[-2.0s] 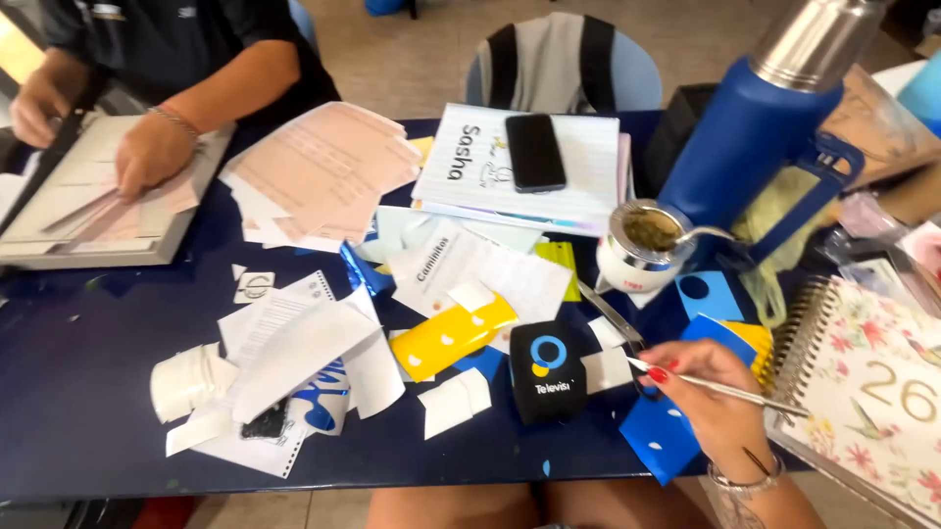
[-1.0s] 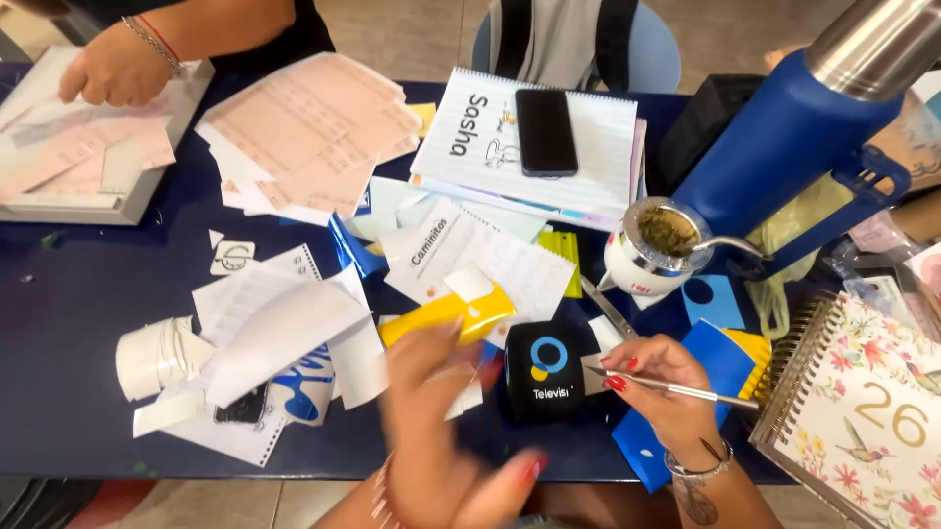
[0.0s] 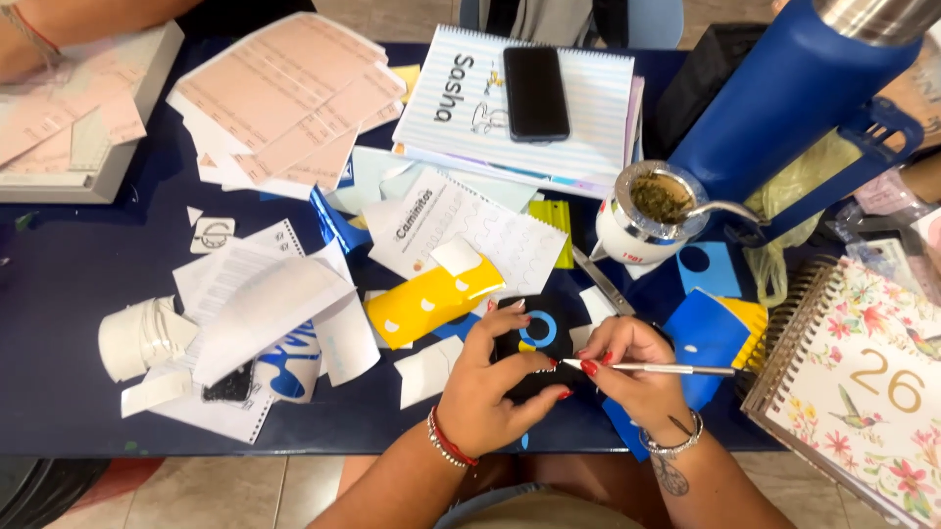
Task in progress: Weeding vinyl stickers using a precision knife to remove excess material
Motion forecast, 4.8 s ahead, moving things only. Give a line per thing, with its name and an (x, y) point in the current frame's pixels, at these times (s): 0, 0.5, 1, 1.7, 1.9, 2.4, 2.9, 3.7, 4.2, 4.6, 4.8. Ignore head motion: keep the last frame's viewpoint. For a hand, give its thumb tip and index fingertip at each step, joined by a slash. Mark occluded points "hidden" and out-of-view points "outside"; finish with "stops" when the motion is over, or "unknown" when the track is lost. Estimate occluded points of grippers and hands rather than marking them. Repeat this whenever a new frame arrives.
left hand: (565, 389)/(551, 367) (564, 389)/(551, 367) (565, 389)/(552, 367) (564, 382)/(562, 361) (563, 380)/(561, 359) (563, 381)/(551, 352) (565, 382)/(553, 366) (565, 382)/(553, 360) (567, 381)/(540, 349) stops

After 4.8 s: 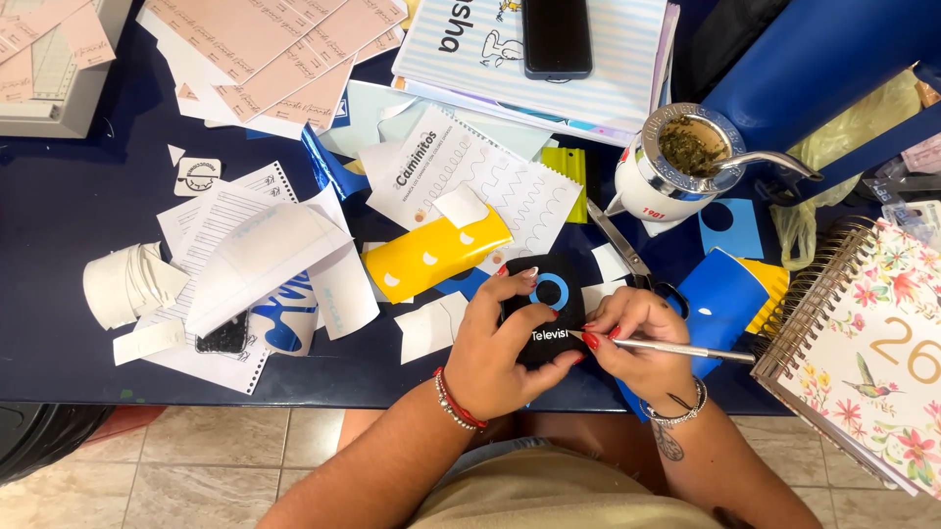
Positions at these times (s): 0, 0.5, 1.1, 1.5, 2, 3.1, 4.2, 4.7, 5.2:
silver precision knife: (662, 345) (665, 343) (663, 343) (663, 344) (663, 345) (661, 345) (662, 341) (689, 344) (719, 347)

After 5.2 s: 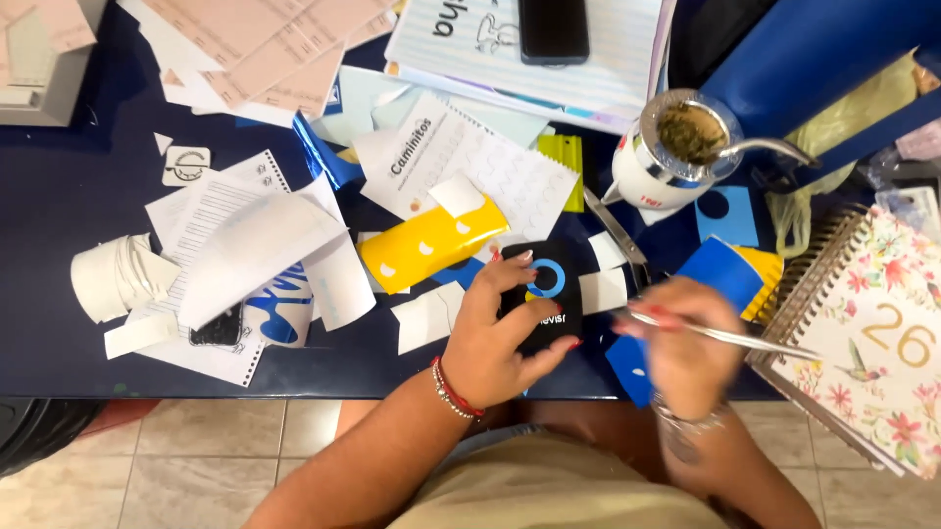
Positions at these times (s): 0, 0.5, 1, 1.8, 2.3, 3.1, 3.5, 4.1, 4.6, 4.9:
silver precision knife: (718, 334) (663, 335) (659, 335) stops
right hand: (643, 324)/(662, 314) (585, 322)/(610, 325) (584, 317)/(606, 325) stops

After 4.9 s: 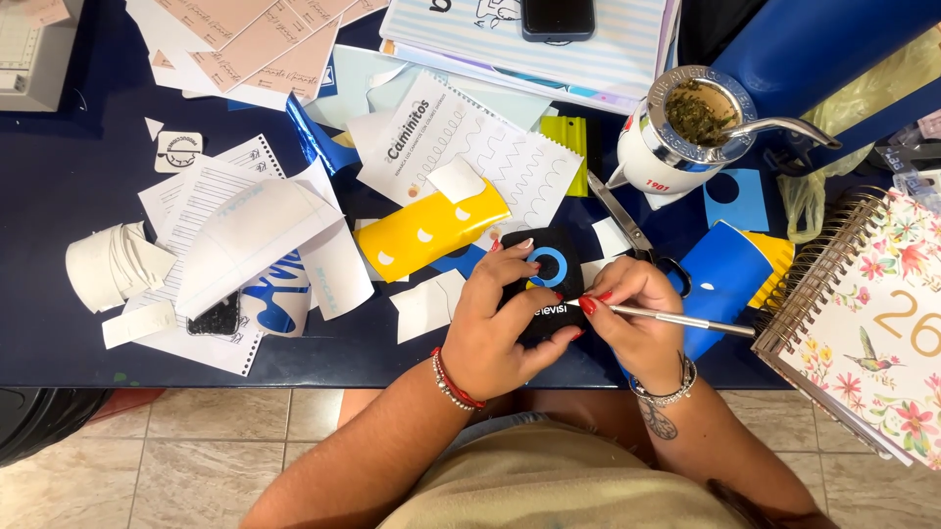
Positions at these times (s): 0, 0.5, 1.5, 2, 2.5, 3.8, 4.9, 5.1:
silver precision knife: (662, 316) (661, 315) (661, 316) (662, 316) (663, 320) (681, 313) stops
right hand: (583, 300)/(608, 307) (584, 301)/(609, 307) (584, 300)/(608, 308) (584, 299)/(609, 307) (584, 302)/(609, 309) (605, 296)/(633, 303) stops

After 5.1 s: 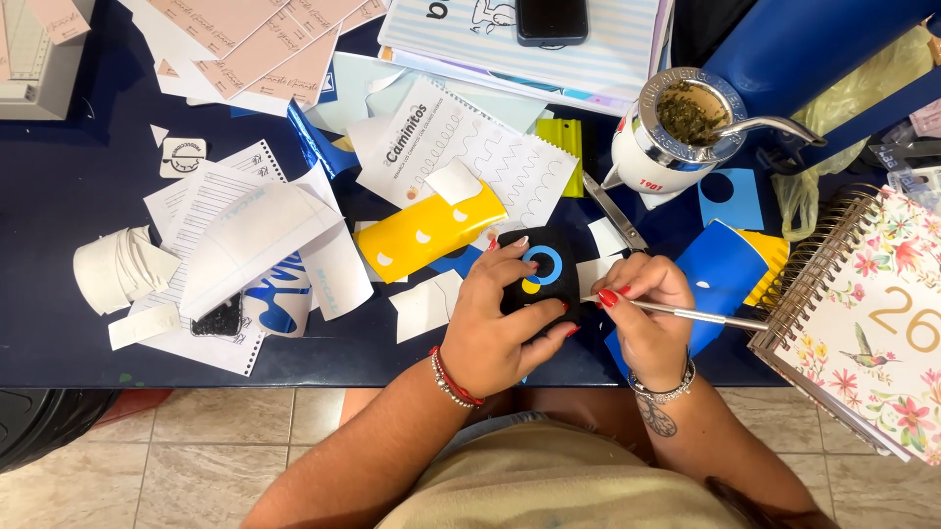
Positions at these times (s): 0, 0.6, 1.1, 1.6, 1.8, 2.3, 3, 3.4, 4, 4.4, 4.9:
silver precision knife: (675, 310) (654, 323) (654, 325) (654, 325) (655, 323) (655, 324) (662, 325) (658, 324) (657, 327) (653, 334) (652, 336)
right hand: (602, 293)/(632, 301) (577, 302)/(604, 310) (578, 300)/(603, 311) (578, 300)/(603, 312) (580, 301)/(605, 312) (579, 301)/(604, 311) (584, 307)/(610, 314) (580, 305)/(606, 313) (576, 308)/(603, 315) (573, 314)/(598, 321) (571, 313)/(596, 322)

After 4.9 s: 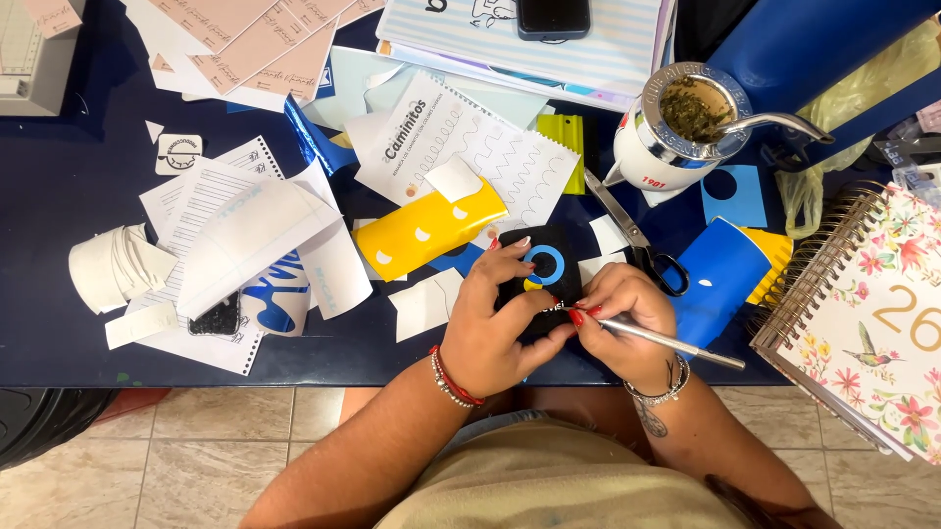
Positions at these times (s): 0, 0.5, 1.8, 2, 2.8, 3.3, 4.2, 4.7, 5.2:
silver precision knife: (654, 336) (655, 336) (684, 319) (693, 331) (711, 330) (729, 212) (697, 243) stops
small white vinyl piece: (453, 178) (453, 178) (453, 178) (453, 178) (454, 174) (531, 166) (549, 224) stops
left hand: (573, 318)/(552, 301) (572, 319)/(551, 301) (582, 326)/(542, 275) (555, 340)/(498, 266) (476, 196)/(427, 164) (538, 184)/(530, 181) (562, 240)/(571, 223) stops
right hand: (572, 313)/(597, 322) (574, 311)/(599, 320) (614, 289)/(642, 301) (616, 297)/(646, 310) (630, 297)/(650, 306) (621, 197)/(660, 199) (608, 226)/(642, 232) stops

